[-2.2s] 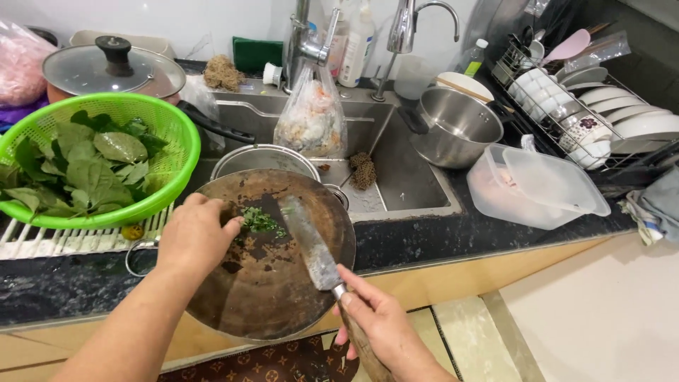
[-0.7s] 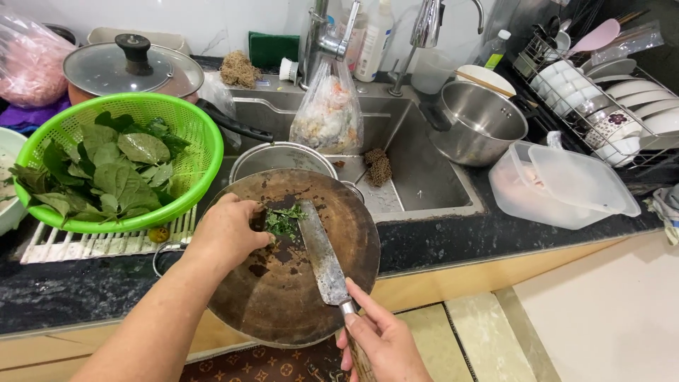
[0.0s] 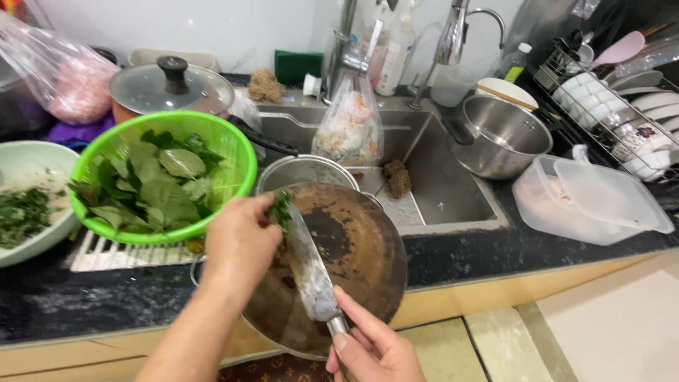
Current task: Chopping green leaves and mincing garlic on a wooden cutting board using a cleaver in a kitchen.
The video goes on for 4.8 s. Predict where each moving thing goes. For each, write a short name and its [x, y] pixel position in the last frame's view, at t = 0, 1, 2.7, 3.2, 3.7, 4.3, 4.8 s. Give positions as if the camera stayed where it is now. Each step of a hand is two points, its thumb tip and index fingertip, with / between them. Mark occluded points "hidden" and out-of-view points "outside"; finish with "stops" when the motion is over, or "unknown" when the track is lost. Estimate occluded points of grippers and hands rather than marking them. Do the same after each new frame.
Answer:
cleaver with wooden handle: [317, 291] [60, 208] hidden hidden [324, 307] [48, 194] [45, 165]
bunch of chopped green leaves: [280, 210] [23, 211] stops
left hand: [269, 229]/[274, 194] [20, 198]/[3, 215] [302, 248]/[308, 237] [280, 247]/[290, 242] [213, 222]/[227, 222] [1, 218]/[45, 167] [10, 206]/[28, 187]
right hand: [336, 336]/[338, 290] [81, 241]/[87, 201] unknown

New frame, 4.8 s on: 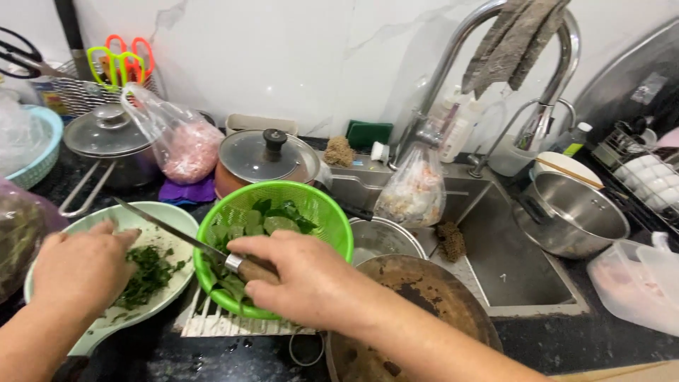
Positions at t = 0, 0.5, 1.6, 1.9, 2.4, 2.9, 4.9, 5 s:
cleaver with wooden handle: [208, 249] [402, 214] [487, 335] [469, 359] outside [440, 365] hidden [445, 356]
white garlic clove: hidden hidden [350, 221] [447, 325] [437, 333] [430, 329] [511, 340] [511, 340]
left hand: [123, 260]/[135, 241] [256, 240]/[256, 239] [305, 219]/[299, 213] [396, 318]/[390, 317] [385, 322]/[375, 317] [374, 320]/[370, 320] [368, 233]/[360, 219] [363, 244]/[357, 235]
right hand: [253, 282]/[229, 245] [442, 266]/[421, 225] outside/[499, 363] outside/[480, 378] outside outside/[454, 376] unknown

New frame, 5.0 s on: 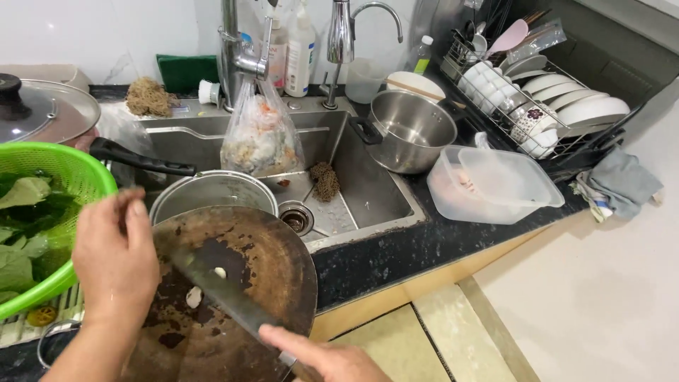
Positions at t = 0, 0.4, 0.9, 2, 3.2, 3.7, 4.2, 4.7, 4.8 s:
cleaver with wooden handle: [244, 311] [266, 303] [264, 308] [268, 333] [267, 306] [274, 312] [257, 304] stops
white garlic clove: [207, 286] [207, 286] [207, 286] [215, 290] [232, 292] stops
left hand: [137, 209]/[139, 200] [184, 289]/[183, 284] [211, 186]/[201, 168] [194, 282]/[190, 282] [213, 290]/[210, 284] [211, 280]/[205, 296] [210, 274]/[205, 288] [210, 279]/[208, 288] [209, 280]/[210, 288]
right hand: outside/[272, 317] [312, 367]/[282, 312] [304, 377]/[269, 323] [309, 376]/[278, 337] [296, 351]/[277, 303] [327, 378]/[294, 322] [314, 361]/[275, 311] stops

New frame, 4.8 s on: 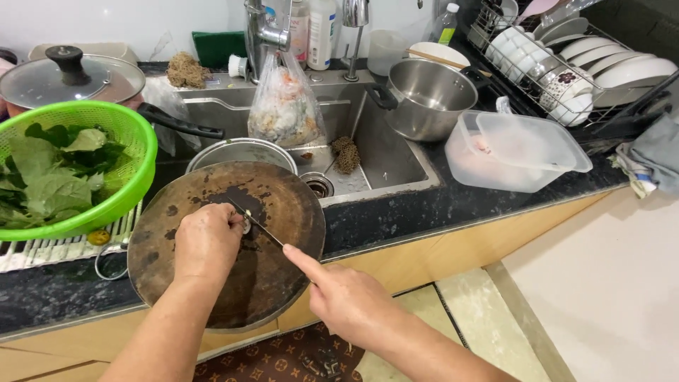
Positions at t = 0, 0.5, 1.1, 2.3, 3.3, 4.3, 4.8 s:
cleaver with wooden handle: [272, 237] [283, 244] [275, 243] [286, 248] [281, 242] [277, 243] [272, 242]
right hand: [319, 290]/[288, 248] [334, 301]/[301, 256] [327, 298]/[293, 253] [323, 292]/[297, 242] [333, 294]/[295, 247] stops

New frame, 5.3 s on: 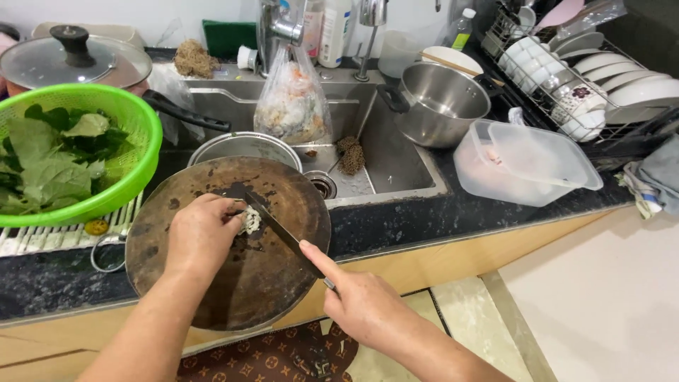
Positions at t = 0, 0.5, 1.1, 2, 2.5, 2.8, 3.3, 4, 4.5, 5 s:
cleaver with wooden handle: [293, 244] [279, 239] [284, 241] [271, 242] [282, 236] [284, 235] [278, 243] [264, 241] [317, 249] [291, 242]
left hand: [240, 217]/[240, 209] [231, 219]/[230, 230] [247, 227]/[235, 216] [231, 225]/[231, 230] [226, 226]/[225, 222] [266, 253]/[251, 239] [229, 224]/[227, 223] [217, 225]/[222, 227] [215, 217]/[231, 206] [204, 214]/[215, 196]
right hand: [335, 291]/[304, 239] [330, 294]/[294, 242] [332, 290]/[297, 239] [324, 297]/[286, 248] [326, 291]/[294, 240] [329, 287]/[299, 234] [324, 295]/[291, 243] [315, 297]/[284, 247] [343, 285]/[327, 241] [338, 285]/[309, 255]

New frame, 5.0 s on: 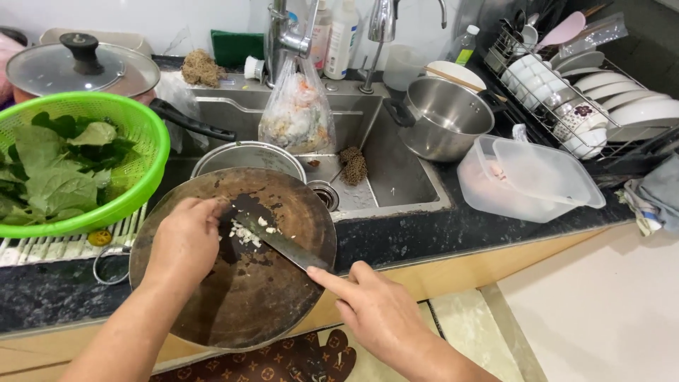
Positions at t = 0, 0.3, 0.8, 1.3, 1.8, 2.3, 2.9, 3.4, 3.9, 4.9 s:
cleaver with wooden handle: [296, 254] [303, 248] [334, 266] [326, 273] [282, 281] [241, 262] outside outside outside outside
white garlic clove: [247, 232] [247, 232] [247, 232] [247, 232] [239, 227] [185, 190] outside stops
left hand: [208, 224]/[219, 205] [235, 260]/[277, 219] [220, 216]/[223, 200] [225, 215]/[228, 206] [249, 245]/[225, 214] [202, 213]/[192, 185] outside outside outside outside
right hand: [343, 298]/[314, 267] [350, 286]/[317, 264] [358, 306]/[348, 264] [347, 303]/[345, 266] [298, 310]/[297, 271] [251, 299]/[253, 247] outside outside outside outside

